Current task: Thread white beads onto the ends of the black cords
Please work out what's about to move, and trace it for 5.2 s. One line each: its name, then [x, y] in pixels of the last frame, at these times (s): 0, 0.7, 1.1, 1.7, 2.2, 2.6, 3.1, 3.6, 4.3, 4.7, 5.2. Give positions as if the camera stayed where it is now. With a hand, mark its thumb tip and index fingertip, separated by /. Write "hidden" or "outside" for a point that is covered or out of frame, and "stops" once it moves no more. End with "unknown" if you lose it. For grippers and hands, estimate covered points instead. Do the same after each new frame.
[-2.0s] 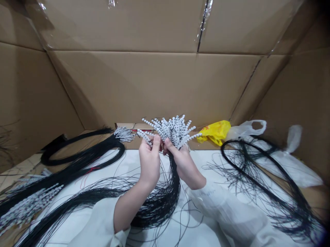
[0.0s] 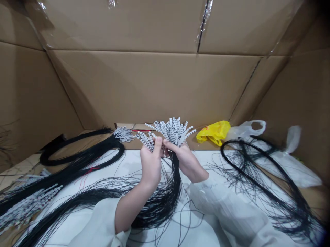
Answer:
left hand: [160, 137]/[161, 145] [152, 131]/[149, 141] [153, 134]/[155, 140] [159, 136]/[154, 134] [153, 135]/[150, 133] [163, 136]/[162, 142] [164, 137]/[163, 145] [156, 136]/[161, 141] [154, 137]/[160, 144] [161, 138]/[163, 148] [159, 137]/[163, 146]
right hand: [165, 140]/[163, 141] [164, 140]/[168, 153] [168, 137]/[166, 141] [165, 141]/[166, 142] [168, 137]/[163, 137] [168, 137]/[167, 137] [167, 138]/[167, 143] [171, 133]/[167, 138] [169, 137]/[168, 138] [165, 140]/[164, 141] [167, 139]/[169, 140]

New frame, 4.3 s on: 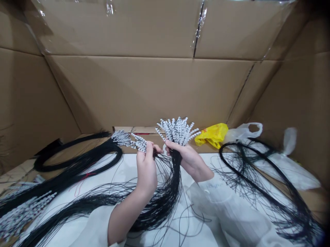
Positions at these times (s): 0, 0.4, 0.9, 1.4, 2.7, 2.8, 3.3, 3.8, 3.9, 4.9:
left hand: [152, 142]/[157, 148] [159, 143]/[161, 153] [156, 142]/[161, 151] [155, 144]/[159, 149] [150, 143]/[153, 153] [147, 143]/[152, 146] [147, 141]/[148, 152] [148, 137]/[149, 144] [148, 137]/[150, 145] [150, 140]/[150, 149]
right hand: [166, 141]/[166, 142] [162, 144]/[161, 145] [165, 143]/[166, 145] [166, 142]/[166, 142] [164, 142]/[164, 148] [167, 139]/[166, 145] [162, 146]/[161, 149] [163, 148]/[164, 153] [163, 149]/[164, 154] [162, 151]/[160, 153]

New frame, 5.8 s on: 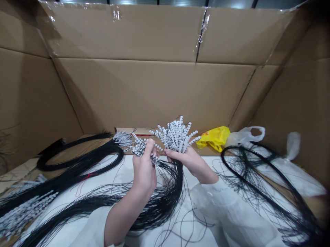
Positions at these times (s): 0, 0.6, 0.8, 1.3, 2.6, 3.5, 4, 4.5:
left hand: [152, 140]/[153, 147] [156, 139]/[152, 147] [156, 139]/[152, 147] [156, 145]/[153, 145] [153, 139]/[154, 144] [160, 141]/[159, 151] [161, 142]/[160, 145] [161, 143]/[160, 144]
right hand: [166, 149]/[167, 152] [167, 153]/[170, 160] [167, 147]/[174, 155] [172, 140]/[170, 145] [165, 149]/[163, 152] [165, 153]/[161, 150] [169, 142]/[168, 146] [170, 142]/[171, 145]

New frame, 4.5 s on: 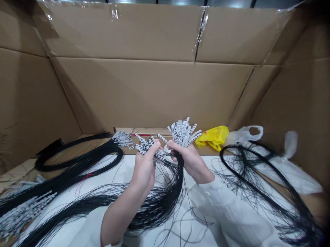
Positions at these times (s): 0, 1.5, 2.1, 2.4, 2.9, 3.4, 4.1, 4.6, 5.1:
left hand: [160, 142]/[159, 143] [153, 141]/[156, 142] [165, 144]/[163, 142] [167, 144]/[166, 144] [161, 142]/[159, 141] [160, 140]/[158, 145] [151, 139]/[150, 139] [154, 139]/[153, 138] [156, 140]/[156, 143]
right hand: [168, 142]/[170, 144] [170, 139]/[168, 145] [165, 149]/[163, 155] [165, 151]/[163, 155] [171, 139]/[169, 144] [172, 139]/[172, 142] [175, 139]/[175, 142] [173, 140]/[174, 142] [169, 143]/[169, 144]

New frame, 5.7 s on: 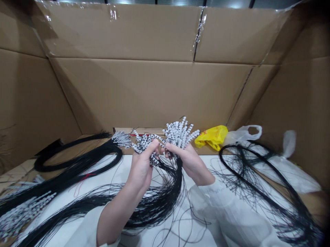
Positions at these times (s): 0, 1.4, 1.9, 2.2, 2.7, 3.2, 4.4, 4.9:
left hand: [158, 140]/[156, 145] [151, 137]/[148, 145] [156, 138]/[156, 138] [153, 138]/[153, 145] [149, 137]/[150, 141] [147, 136]/[149, 140] [164, 146]/[161, 154] [165, 149]/[161, 157]
right hand: [165, 143]/[165, 143] [164, 149]/[170, 154] [167, 143]/[165, 147] [168, 141]/[166, 144] [165, 150]/[165, 143] [164, 157]/[163, 149] [164, 146]/[163, 151] [163, 148]/[162, 150]

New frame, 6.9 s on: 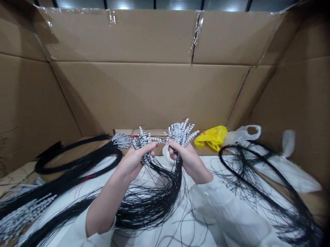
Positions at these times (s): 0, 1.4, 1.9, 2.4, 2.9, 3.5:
left hand: [156, 143]/[158, 145] [162, 147]/[159, 147] [152, 142]/[149, 140] [164, 148]/[162, 144] [155, 144]/[154, 150] [155, 144]/[157, 148]
right hand: [169, 139]/[171, 145] [164, 145]/[166, 152] [164, 143]/[162, 147] [165, 143]/[160, 141] [164, 145]/[162, 148] [166, 143]/[167, 144]

